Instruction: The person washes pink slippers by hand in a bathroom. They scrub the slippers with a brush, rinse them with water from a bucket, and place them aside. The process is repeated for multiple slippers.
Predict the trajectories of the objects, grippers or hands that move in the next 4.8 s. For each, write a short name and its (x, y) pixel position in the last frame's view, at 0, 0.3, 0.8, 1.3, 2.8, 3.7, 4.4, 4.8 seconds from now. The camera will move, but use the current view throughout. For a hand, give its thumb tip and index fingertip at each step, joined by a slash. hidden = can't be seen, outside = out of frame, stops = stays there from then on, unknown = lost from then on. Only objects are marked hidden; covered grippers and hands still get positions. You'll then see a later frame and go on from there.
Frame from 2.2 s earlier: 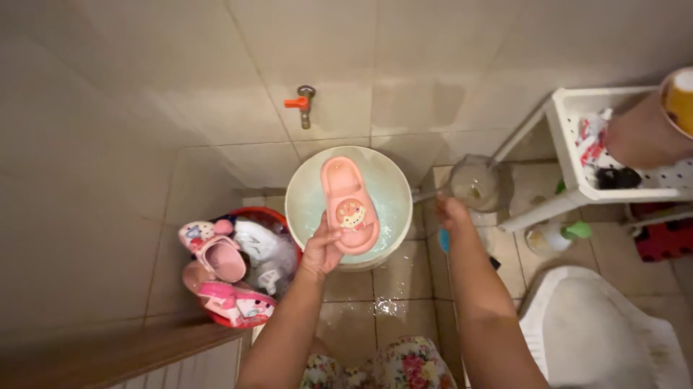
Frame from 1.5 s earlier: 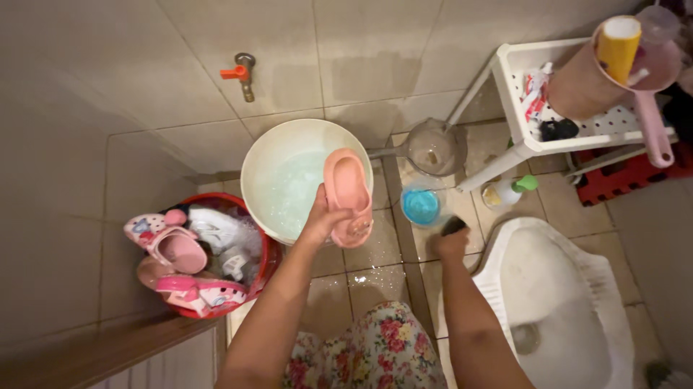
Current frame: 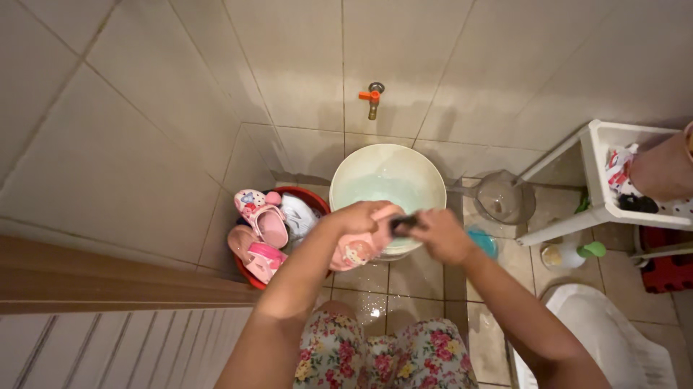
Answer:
pink slipper with cartoon charm: (364, 242) (371, 235) (384, 231) (376, 240) (380, 251) (358, 239) (369, 243) (371, 254)
black scrub brush: (404, 224) (411, 210) (395, 207) (377, 219) (379, 210) (393, 224) (382, 194) (382, 207)
left hand: (371, 231)/(398, 212) (372, 218)/(371, 193) (389, 220)/(375, 190) (358, 196)/(369, 193) (361, 198)/(375, 197) (332, 192)/(358, 194) (357, 200)/(367, 200) (371, 204)/(382, 211)
right hand: (419, 242)/(395, 233) (414, 224)/(412, 205) (397, 198)/(405, 182) (382, 216)/(386, 209) (379, 212)/(382, 209) (402, 212)/(390, 216) (374, 197)/(376, 181) (388, 209)/(391, 189)

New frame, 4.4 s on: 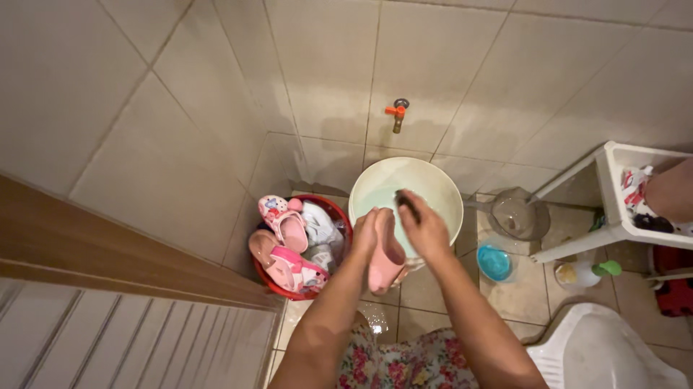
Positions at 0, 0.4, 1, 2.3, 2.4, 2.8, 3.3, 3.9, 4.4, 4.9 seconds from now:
pink slipper with cartoon charm: (384, 253) (386, 264) (424, 268) (333, 239) (333, 240) (355, 240) (358, 232) (348, 230) (346, 233) (433, 218)
black scrub brush: (408, 206) (405, 219) (512, 300) (509, 293) stops
left hand: (375, 210)/(384, 210) (388, 215)/(398, 221) (413, 217)/(426, 231) (304, 192)/(325, 204) (307, 192)/(321, 202) (339, 190)/(347, 200) (337, 184)/(340, 200) (335, 190)/(340, 190) (333, 202)/(327, 195) (380, 223)/(372, 207)
right hand: (396, 209)/(398, 192) (409, 220)/(412, 201) (510, 285)/(516, 299) (382, 129)/(391, 113) (397, 149)/(415, 134) (388, 198)/(385, 196) (370, 184)/(366, 183) (348, 196)/(343, 188) (368, 196)/(369, 191) (429, 221)/(447, 201)

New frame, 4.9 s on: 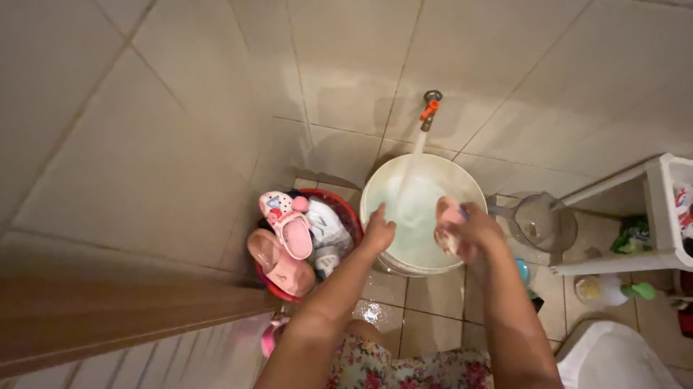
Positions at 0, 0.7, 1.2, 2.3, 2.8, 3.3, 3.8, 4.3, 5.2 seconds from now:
pink slipper with cartoon charm: (449, 225) (408, 231) (490, 238) (478, 220) (507, 261) (509, 265) (505, 249) (526, 260) (544, 260)
translucent gray water dipper: (541, 223) (541, 223) (541, 223) (548, 214) (596, 314) (581, 318) (582, 324) (667, 341) (633, 297)
left hand: (391, 224)/(383, 205) (366, 205)/(372, 210) (445, 215)/(453, 214) (449, 209)/(444, 203) (480, 240)/(473, 233) (479, 243)/(472, 235) (475, 231)/(470, 227) (495, 239)/(487, 231) (521, 243)/(514, 240)
right hand: (446, 228)/(467, 206) (411, 234)/(415, 211) (505, 255)/(506, 227) (511, 222)/(509, 219) (589, 366)/(582, 357) (536, 322)/(534, 317) (530, 328)/(543, 325) (601, 337)/(622, 348) (533, 286)/(555, 269)

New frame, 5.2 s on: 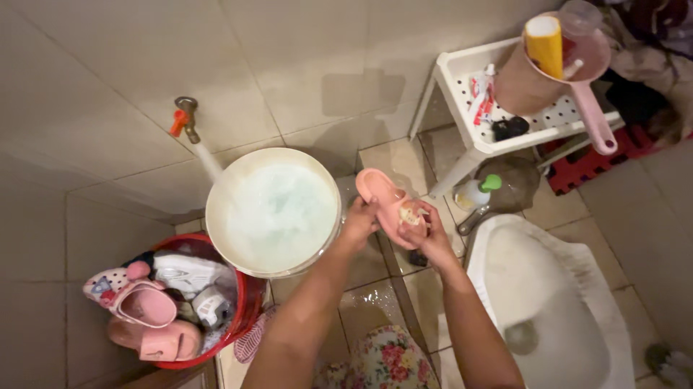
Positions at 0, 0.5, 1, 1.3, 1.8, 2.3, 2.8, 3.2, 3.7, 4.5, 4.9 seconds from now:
pink slipper with cartoon charm: (390, 207) (427, 165) (415, 164) stops
pink slipper with ridged sole: (155, 338) (155, 338) (155, 338) (155, 338) (155, 338) (146, 338) (183, 351) (189, 286) (209, 262) (335, 234) (376, 246)
clear tub of blue soap: (397, 222) (397, 222) (388, 221) (410, 225) (435, 234) stops
left hand: (376, 197)/(377, 195) (340, 208)/(328, 194) (338, 209)/(332, 195) (329, 213)/(322, 197) (245, 247)/(240, 235) (174, 313)/(135, 330) (181, 317)/(176, 318) (173, 284)/(185, 270) (222, 265)/(205, 259) (326, 245)/(329, 222) (363, 256)/(366, 239)
right hand: (403, 231)/(417, 204) (420, 163)/(435, 170) (372, 223)/(377, 195) (399, 239)/(397, 209) (271, 244)/(276, 240) (268, 239)/(278, 242) (283, 243)/(294, 241) (289, 223)/(297, 226) (226, 275)/(220, 240) (394, 230)/(391, 206) (436, 255)/(437, 249)

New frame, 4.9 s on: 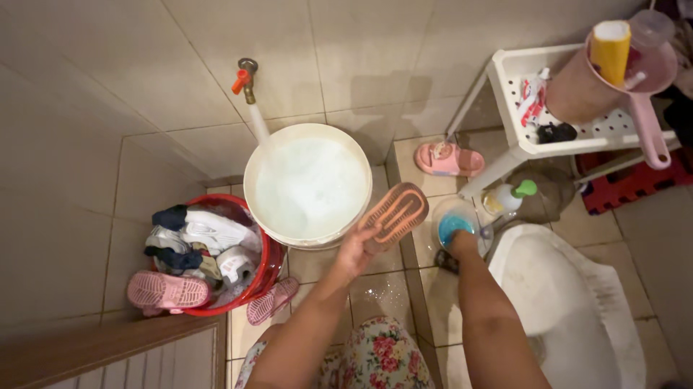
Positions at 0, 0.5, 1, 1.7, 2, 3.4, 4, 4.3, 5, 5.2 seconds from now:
pink slipper with ridged sole: (393, 217) (400, 204) (396, 208) (405, 208) (406, 201) (232, 250) (210, 255) (206, 246) (214, 233) (212, 253)
black scrub brush: (446, 260) (446, 260) (461, 256) (452, 217) (466, 203) (260, 196) (192, 272) (194, 273) (204, 270) (239, 218)
left hand: (380, 225)/(384, 211) (383, 201)/(392, 191) (380, 204)/(391, 199) (383, 202)/(396, 199) (385, 198)/(399, 190) (221, 239)/(244, 224) (206, 259)/(218, 239) (208, 254)/(221, 239) (209, 237)/(230, 232) (207, 252)/(230, 240)
right hand: (448, 240)/(449, 235) (398, 219)/(395, 202) (434, 258)/(435, 241) (447, 224)/(456, 213) (456, 203)/(463, 199) (273, 186)/(277, 169) (226, 254)/(217, 237) (230, 248)/(226, 232) (238, 252)/(233, 232) (253, 210)/(254, 192)

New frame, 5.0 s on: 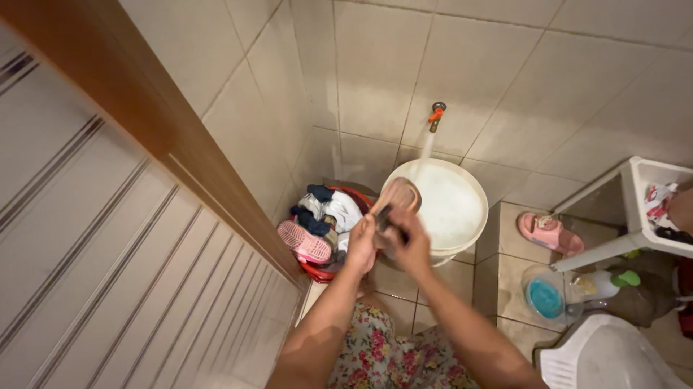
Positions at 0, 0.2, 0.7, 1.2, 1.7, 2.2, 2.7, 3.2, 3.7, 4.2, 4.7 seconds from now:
pink slipper with ridged sole: (393, 210) (393, 221) (373, 206) (369, 174) (367, 183) (367, 200) (399, 193) (407, 202) (392, 198) (394, 198) (382, 186)
black scrub brush: (393, 227) (425, 205) (423, 184) (434, 108) (422, 160) (413, 205) (412, 219) (433, 209) (417, 221) (397, 206) (404, 193)
left hand: (368, 215)/(379, 219) (368, 223)/(382, 223) (356, 210)/(363, 207) (345, 182)/(359, 176) (350, 193)/(356, 186) (361, 214)/(358, 203) (392, 197)/(393, 197) (401, 205)/(402, 203) (386, 198)/(388, 195) (381, 197)/(399, 197) (373, 188)/(378, 185)
right hand: (394, 232)/(400, 216) (413, 209)/(421, 197) (426, 177)/(429, 165) (428, 105)/(425, 112) (425, 148)/(421, 148) (416, 193)/(410, 191) (408, 229)/(415, 208) (427, 214)/(436, 196) (411, 227)/(418, 208) (394, 216)/(399, 197) (396, 198)/(404, 181)

